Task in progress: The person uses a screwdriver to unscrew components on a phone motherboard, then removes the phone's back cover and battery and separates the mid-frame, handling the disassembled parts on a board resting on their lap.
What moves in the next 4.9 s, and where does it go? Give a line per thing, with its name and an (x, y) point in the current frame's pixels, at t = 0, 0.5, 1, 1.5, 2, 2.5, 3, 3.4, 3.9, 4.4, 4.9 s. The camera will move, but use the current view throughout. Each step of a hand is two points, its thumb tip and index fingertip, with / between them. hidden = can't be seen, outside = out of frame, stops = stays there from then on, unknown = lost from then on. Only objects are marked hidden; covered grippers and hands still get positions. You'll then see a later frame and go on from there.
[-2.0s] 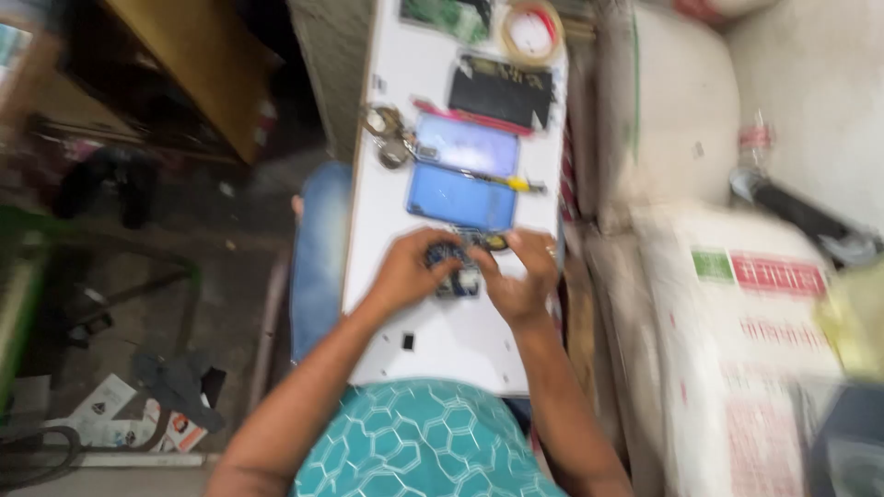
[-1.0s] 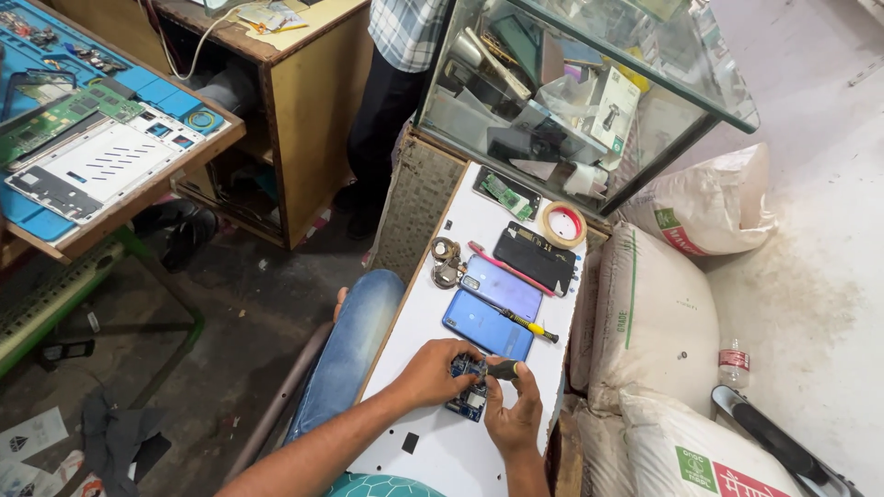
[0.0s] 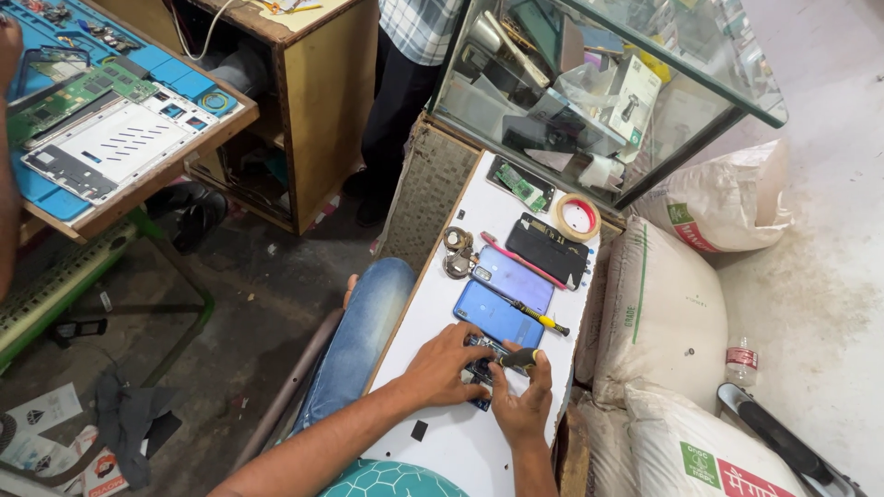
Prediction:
blue phone motherboard: (482, 370) (468, 374) (465, 376) (465, 378) (465, 372) (459, 368) (455, 367) (459, 367) (481, 369) stops
screwdriver with thick black and yellow handle: (518, 358) (514, 364) (514, 357) (508, 361) (503, 358) (500, 359) (504, 356) (508, 355) (522, 354) stops
left hand: (489, 398)/(495, 355) (474, 394)/(484, 356) (469, 398)/(478, 356) (466, 398)/(470, 355) (468, 393)/(473, 348) (464, 387)/(470, 348) (465, 385)/(469, 347) (469, 388)/(473, 345) (490, 388)/(493, 343) stops
right hand: (487, 355)/(539, 337) (477, 349)/(543, 328) (477, 344)/(546, 321) (475, 354)/(533, 333) (478, 355)/(528, 330) (470, 354)/(520, 336) (470, 350)/(531, 327) (466, 347)/(534, 325) (482, 352)/(549, 325) (495, 358)/(555, 331) (493, 359)/(549, 336)

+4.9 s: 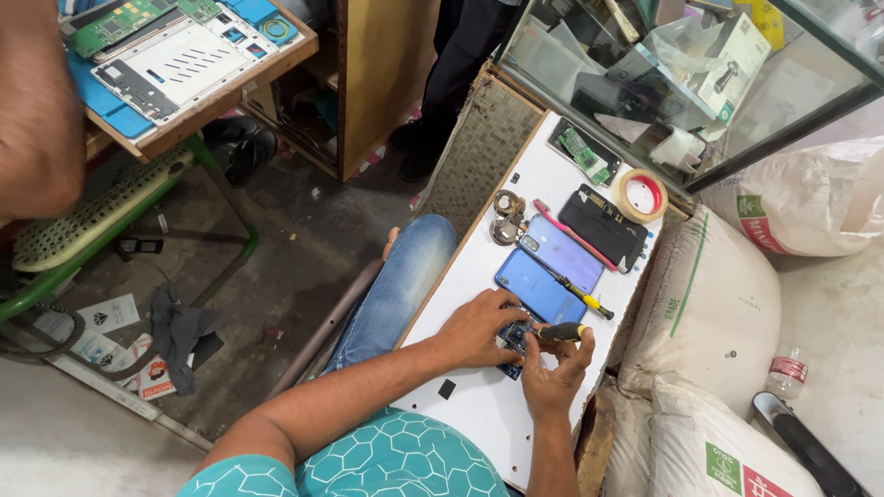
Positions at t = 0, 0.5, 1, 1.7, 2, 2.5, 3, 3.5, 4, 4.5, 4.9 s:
blue phone motherboard: (515, 341) (510, 341) (502, 338) (498, 335) (498, 336) (502, 337) (511, 338) (506, 349) (506, 349) (498, 353) (500, 354)
screwdriver with thick black and yellow handle: (559, 331) (552, 332) (543, 331) (542, 329) (543, 326) (550, 325) (569, 333) (565, 331) (573, 342) (545, 361) (538, 368)
left hand: (521, 362)/(529, 318) (514, 356)/(523, 317) (506, 356)/(515, 314) (502, 356)/(512, 314) (501, 357)/(510, 313) (504, 358)/(513, 314) (507, 364)/(515, 322) (454, 417)/(467, 379) (459, 407)/(477, 357) (454, 393)/(468, 353) (455, 395)/(468, 352)
right hand: (526, 331)/(591, 317) (519, 325)/(588, 310) (512, 323)/(579, 309) (510, 328)/(576, 315) (513, 323)/(577, 309) (512, 325)/(587, 307) (530, 327)/(608, 317) (525, 343)/(596, 319) (530, 355)/(598, 332) (502, 377)/(549, 345) (475, 399)/(542, 358)

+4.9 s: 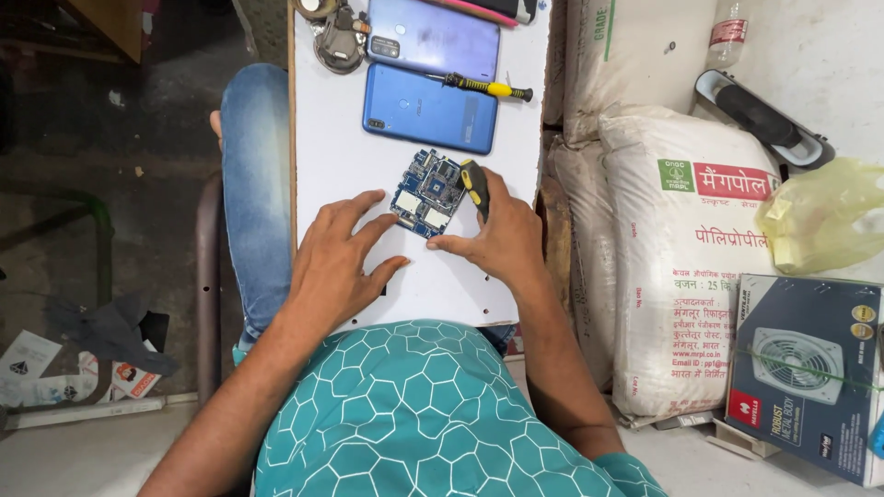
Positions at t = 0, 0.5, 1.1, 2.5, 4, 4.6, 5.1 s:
blue phone motherboard: (430, 193) (423, 197) (411, 182) (401, 76) stops
screwdriver with thick black and yellow handle: (475, 186) (470, 197) (505, 191) (439, 207) stops
green circuit board with small screen: hidden hidden hidden outside (407, 155) (411, 154) (410, 83)
left hand: (402, 265)/(392, 218) (395, 221)/(390, 183) (379, 204)/(373, 169) outside (405, 179)/(405, 129) (409, 173)/(406, 123) (369, 90)/(405, 67)
right hand: (426, 252)/(476, 172) (418, 252)/(465, 166) (464, 202)/(490, 160) (431, 215)/(441, 190) stops

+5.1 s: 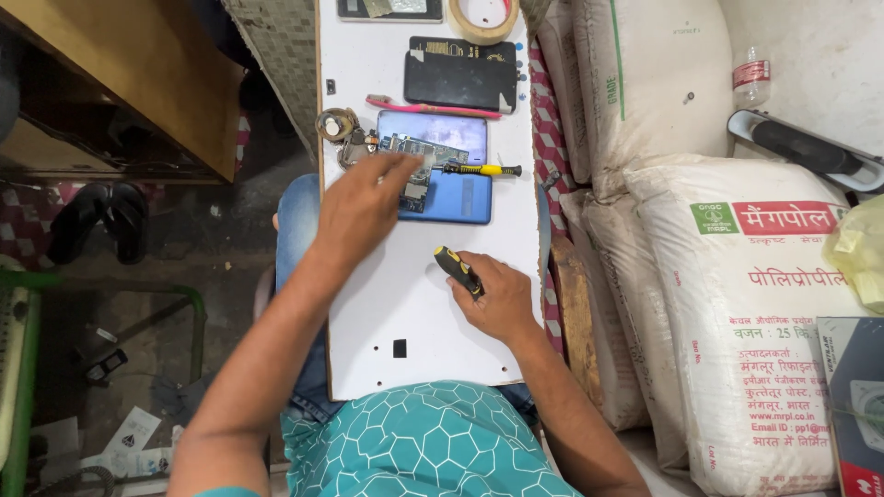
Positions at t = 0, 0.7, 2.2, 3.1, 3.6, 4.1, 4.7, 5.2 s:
screwdriver with thick black and yellow handle: (459, 271) (460, 269) (537, 270) (472, 283) (485, 283) (515, 274) (500, 265) (481, 291)
green circuit board with small screen: (418, 173) (423, 127) stops
black phone with white label: (389, 8) (389, 8) (428, 217) (454, 260) (449, 263) stops
small thin grey sheet: (377, 7) (377, 7) (377, 7) (452, 263) (453, 262) (463, 279) (450, 280) (335, 189)
left hand: (389, 182)/(415, 161) (408, 94)/(423, 77) (425, 252)/(391, 191) (447, 286)/(435, 227) (449, 290)/(447, 236) (452, 293)/(454, 290) (442, 284)/(446, 284) (328, 197)/(325, 191)
right hand: (453, 282)/(459, 258) (455, 280)/(461, 255) (517, 260)/(522, 241) (480, 293)/(458, 259) (471, 288)/(469, 248) (477, 286)/(484, 273) (464, 280)/(464, 271) (453, 296)/(462, 279)

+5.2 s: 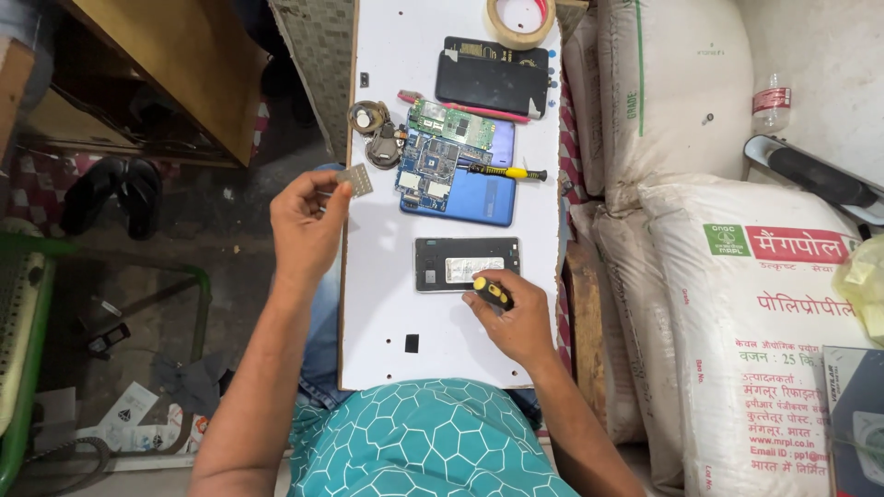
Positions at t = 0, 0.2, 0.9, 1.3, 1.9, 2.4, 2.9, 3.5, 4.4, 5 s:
screwdriver with thick black and yellow handle: (493, 293) (476, 297) (460, 299) (651, 230) (657, 270) (546, 269) (551, 264) (554, 259) (550, 293) (516, 258)
black phone with white label: (467, 264) (467, 264) (467, 264) (459, 262) (468, 264) (463, 266) (462, 265) (465, 264) (447, 271) (409, 243)
small thin grey sheet: (355, 181) (362, 222) (433, 296) (628, 220) hidden hidden hidden hidden hidden hidden
left hand: (350, 187)/(347, 182) (358, 218)/(359, 216) (421, 306)/(426, 274) (400, 294)/(399, 261) (426, 304)/(427, 248) (437, 308)/(435, 243) (441, 308)/(409, 207) (441, 291)/(419, 210) (420, 261)/(444, 262) (385, 251)/(399, 242)
right hand: (465, 296)/(474, 280) (458, 303)/(467, 280) (446, 305)/(448, 286) (623, 228)/(644, 220) (625, 248)/(636, 231) (519, 277)/(530, 249) (517, 272)/(521, 243) (524, 261)/(528, 270) (526, 300)/(517, 297) (508, 272)/(512, 236)

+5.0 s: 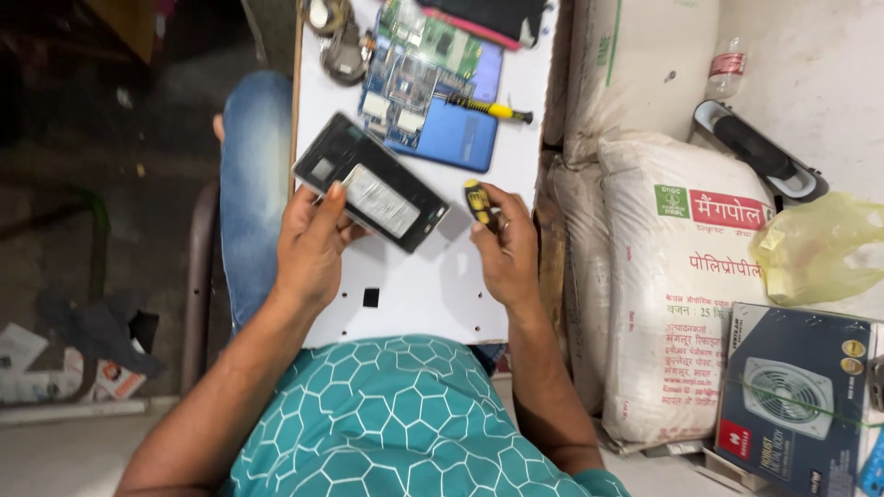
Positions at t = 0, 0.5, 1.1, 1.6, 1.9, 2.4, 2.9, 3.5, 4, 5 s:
screwdriver with thick black and yellow handle: (481, 207) outside outside outside stops
black phone with white label: (372, 184) (378, 211) (374, 203) (397, 156) (397, 173) (392, 181) (400, 177) (406, 181) (420, 189) (399, 201)
left hand: (337, 189)/(354, 180) (372, 211)/(373, 194) (363, 188)/(373, 174) (389, 154)/(371, 111) (393, 168)/(402, 139) (368, 152)/(415, 139) (375, 146)/(424, 139) (393, 156)/(432, 162) (423, 176)/(446, 194) (364, 183)/(425, 175)
right hand: (473, 221)/(479, 183) outside outside (430, 192)/(419, 160) (435, 199)/(418, 179) (414, 238)/(411, 223) (415, 241)/(411, 223) (414, 244)/(417, 218) (417, 255)/(425, 232) (404, 281)/(411, 251)

